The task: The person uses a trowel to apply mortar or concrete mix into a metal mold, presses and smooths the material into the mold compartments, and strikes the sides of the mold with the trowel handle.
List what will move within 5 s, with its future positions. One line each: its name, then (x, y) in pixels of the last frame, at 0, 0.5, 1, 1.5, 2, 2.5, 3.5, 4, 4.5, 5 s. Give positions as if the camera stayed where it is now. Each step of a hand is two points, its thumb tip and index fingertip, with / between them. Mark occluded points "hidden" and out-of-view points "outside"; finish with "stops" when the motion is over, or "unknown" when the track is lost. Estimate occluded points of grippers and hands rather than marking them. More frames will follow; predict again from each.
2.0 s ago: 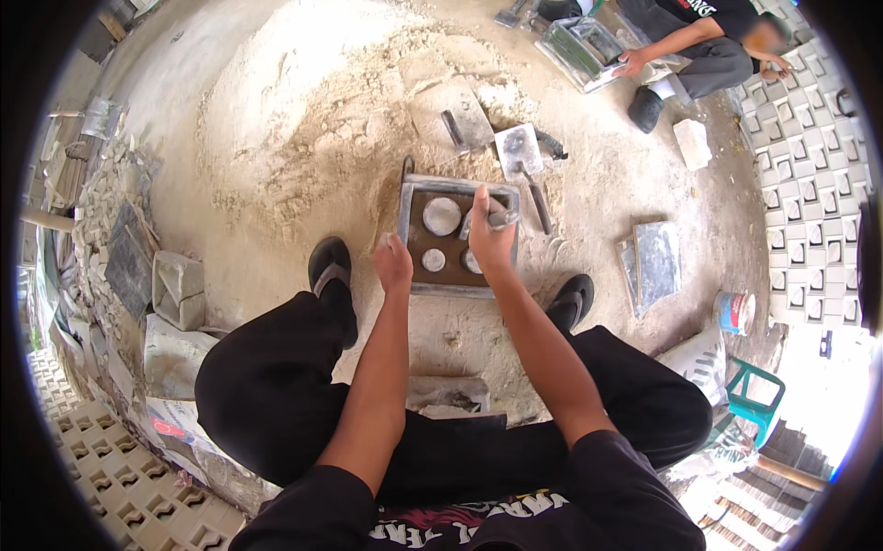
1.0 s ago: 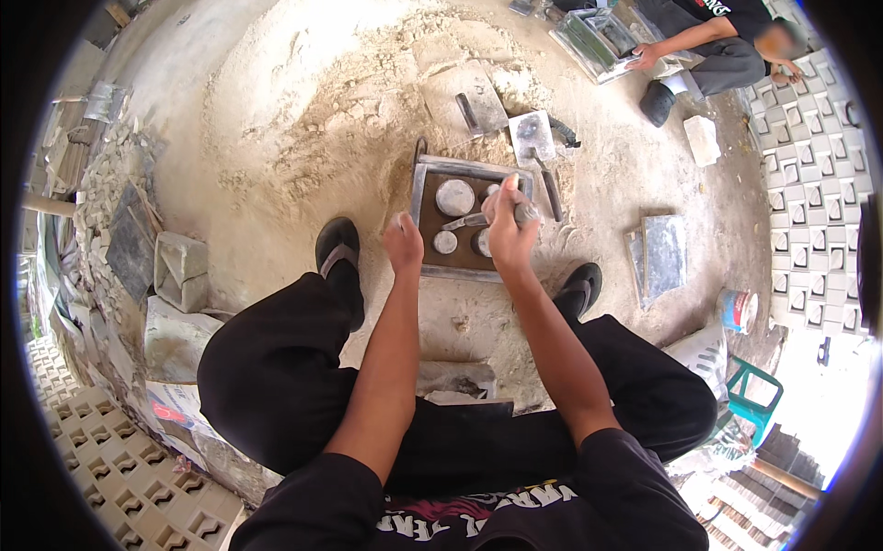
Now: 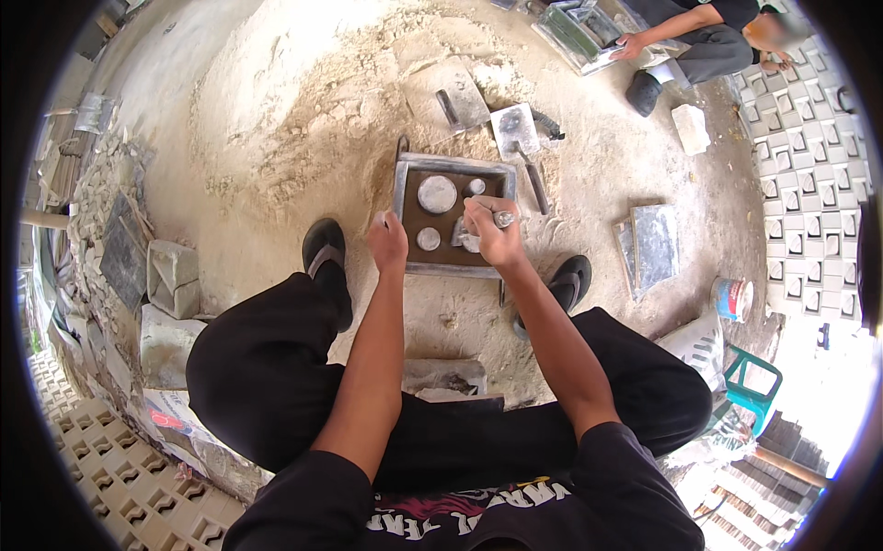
metal tamping hammer: (486, 225) (482, 236) (460, 257) (449, 276) (475, 250) (511, 250) (546, 220) (555, 226) (549, 227) (540, 234)
left hand: (390, 211)/(392, 219) (390, 212)/(392, 220) (390, 211)/(393, 218) (389, 210)/(391, 217) (403, 207)/(389, 206) (425, 202)/(396, 186) (460, 153)/(440, 130) (480, 215)/(477, 194) (464, 238)/(462, 227) (460, 238)/(467, 226)
right hand: (468, 206)/(476, 230) (458, 225)/(464, 237) (443, 269)/(459, 265) (434, 280)/(441, 280) (453, 253)/(457, 248) (496, 253)/(505, 261) (540, 180)/(533, 208) (592, 180)/(563, 196) (571, 179)/(550, 196) (551, 191)/(532, 220)

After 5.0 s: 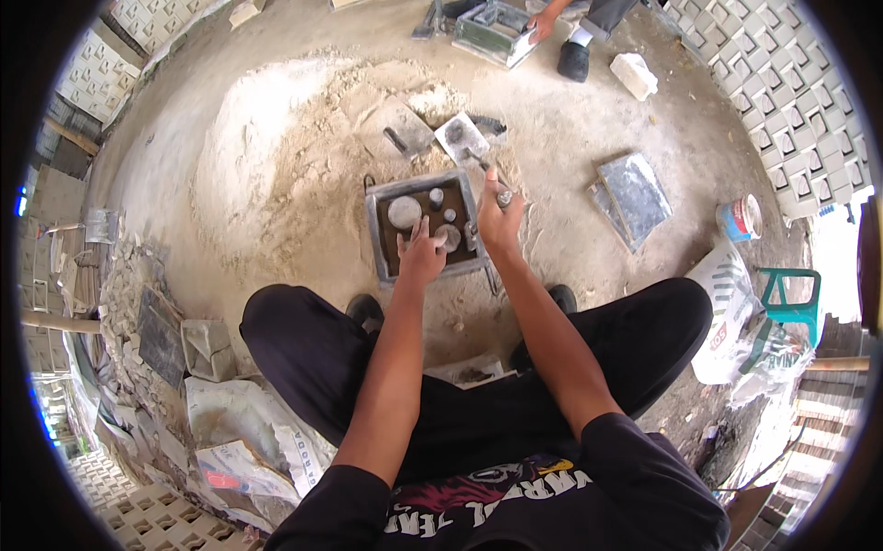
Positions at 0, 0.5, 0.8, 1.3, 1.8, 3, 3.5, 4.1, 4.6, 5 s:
metal tamping hammer: (488, 211) (489, 201) (473, 206) (469, 187) (471, 167) (455, 160) (469, 159) (467, 173) (472, 184) (476, 182)
left hand: (440, 246)/(444, 234) (445, 240)/(441, 233) (444, 240)/(441, 235) (445, 225)/(436, 217) (450, 216)/(446, 206) (448, 216)/(443, 208) (449, 217)/(443, 208) (448, 215)/(444, 210) (443, 212)/(440, 211) (439, 219)/(438, 209)
right hand: (483, 171)/(479, 201) (479, 172)/(476, 197) (465, 167)/(465, 192) (463, 154)/(462, 178) (461, 134)/(464, 162) (433, 122)/(437, 145) (446, 123)/(450, 139) (452, 140)/(456, 164) (460, 151)/(463, 177) (463, 148)/(464, 172)

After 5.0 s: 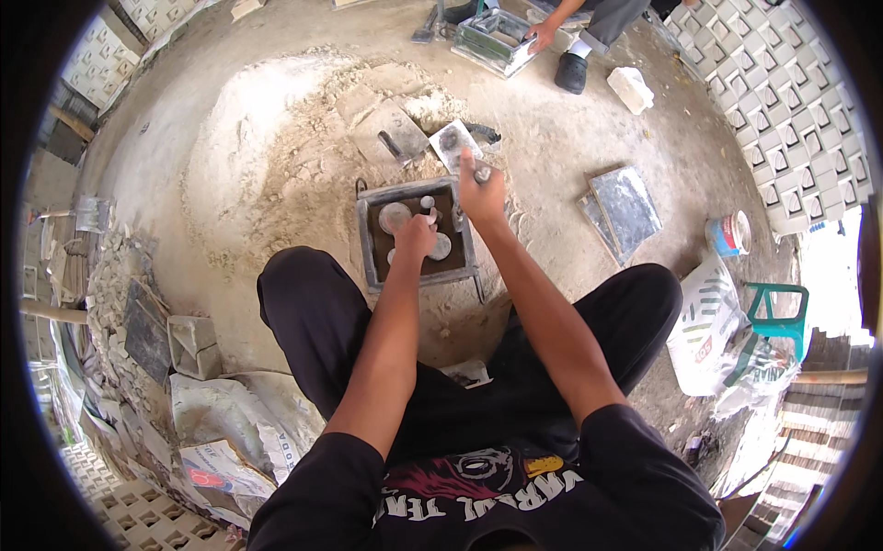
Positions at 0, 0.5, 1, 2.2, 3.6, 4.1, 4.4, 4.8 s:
metal tamping hammer: (472, 193) (470, 198) (473, 182) (469, 179) (430, 168) (428, 165) (426, 171) (401, 159)
left hand: (432, 226)/(431, 217) (444, 238)/(436, 207) (445, 242)/(440, 210) (425, 206)/(423, 190) (430, 214)/(425, 203) (404, 206)/(387, 191) (363, 217)/(360, 221) (350, 231)/(359, 243)
right hand: (462, 158)/(461, 182) (467, 165)/(465, 187) (460, 150)/(458, 168) (464, 148)/(463, 173) (412, 155)/(415, 151) (410, 153)/(415, 154) (400, 168)/(405, 166) (385, 159)/(388, 160)

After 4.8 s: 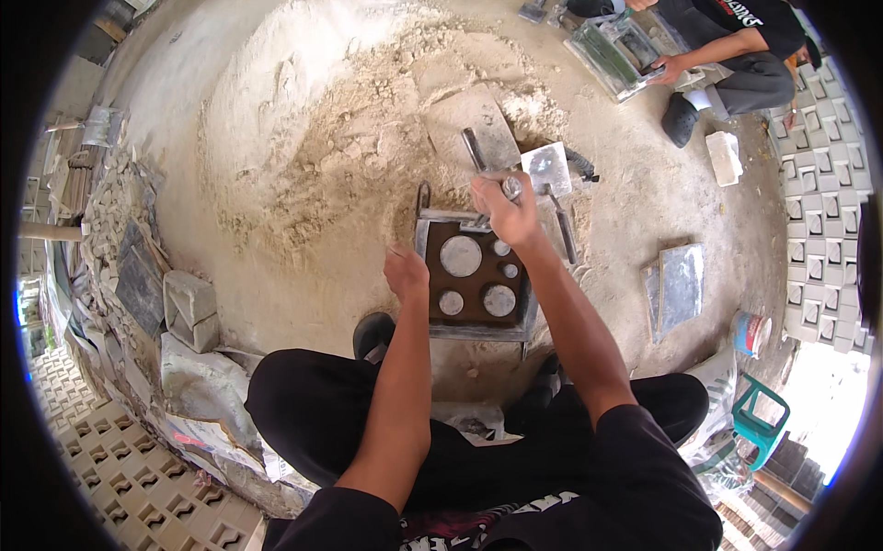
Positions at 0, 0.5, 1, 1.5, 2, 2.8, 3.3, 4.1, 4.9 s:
metal tamping hammer: (497, 204) (455, 206) (445, 224) (436, 227) (446, 223) (447, 243) (464, 240) (489, 222) (513, 228)
right hand: (476, 196)/(479, 199) (434, 191)/(451, 211) (416, 225)/(419, 208) (411, 230)/(433, 231) (420, 219)/(446, 223) (416, 246)/(438, 249) (433, 239)/(446, 250) (476, 198)/(476, 221) (498, 200)/(496, 226)

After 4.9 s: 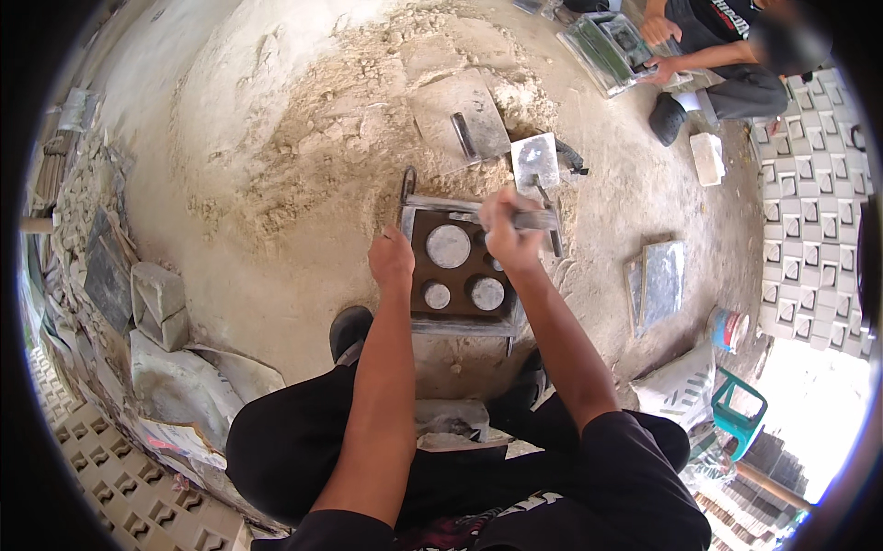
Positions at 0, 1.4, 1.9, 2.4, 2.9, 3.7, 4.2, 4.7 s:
metal tamping hammer: (508, 219) (517, 268) (531, 293) (540, 296) (513, 299) (529, 266) (550, 258) (560, 246)
right hand: (493, 189)/(489, 217) (516, 232)/(508, 272) (529, 294)/(540, 306) (531, 290)/(534, 302) (503, 296)/(515, 303) (524, 252)/(531, 273) (548, 246)/(551, 264) (571, 227)/(572, 256)

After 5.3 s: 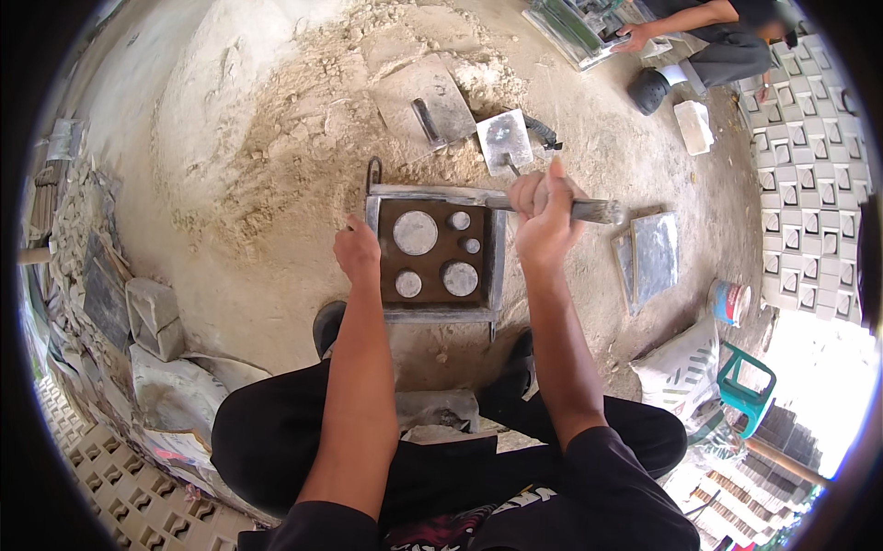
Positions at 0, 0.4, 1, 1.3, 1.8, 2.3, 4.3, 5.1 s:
metal tamping hammer: (541, 205) (483, 200) (473, 178) (523, 193) (518, 209) (512, 215) (465, 214) (480, 252)
left hand: (351, 214)/(355, 235) (351, 217)/(356, 237) (352, 215)/(357, 236) (352, 216)/(356, 236) (350, 216)/(355, 235) (351, 214)/(356, 234) (355, 214)/(362, 232) (357, 212)/(370, 224)
right hand: (558, 162)/(543, 212) (475, 167)/(478, 205) (451, 157)/(459, 191) (517, 161)/(515, 202) (524, 173)/(514, 206) (517, 182)/(508, 214) (463, 174)/(464, 207) (494, 210)/(485, 240)

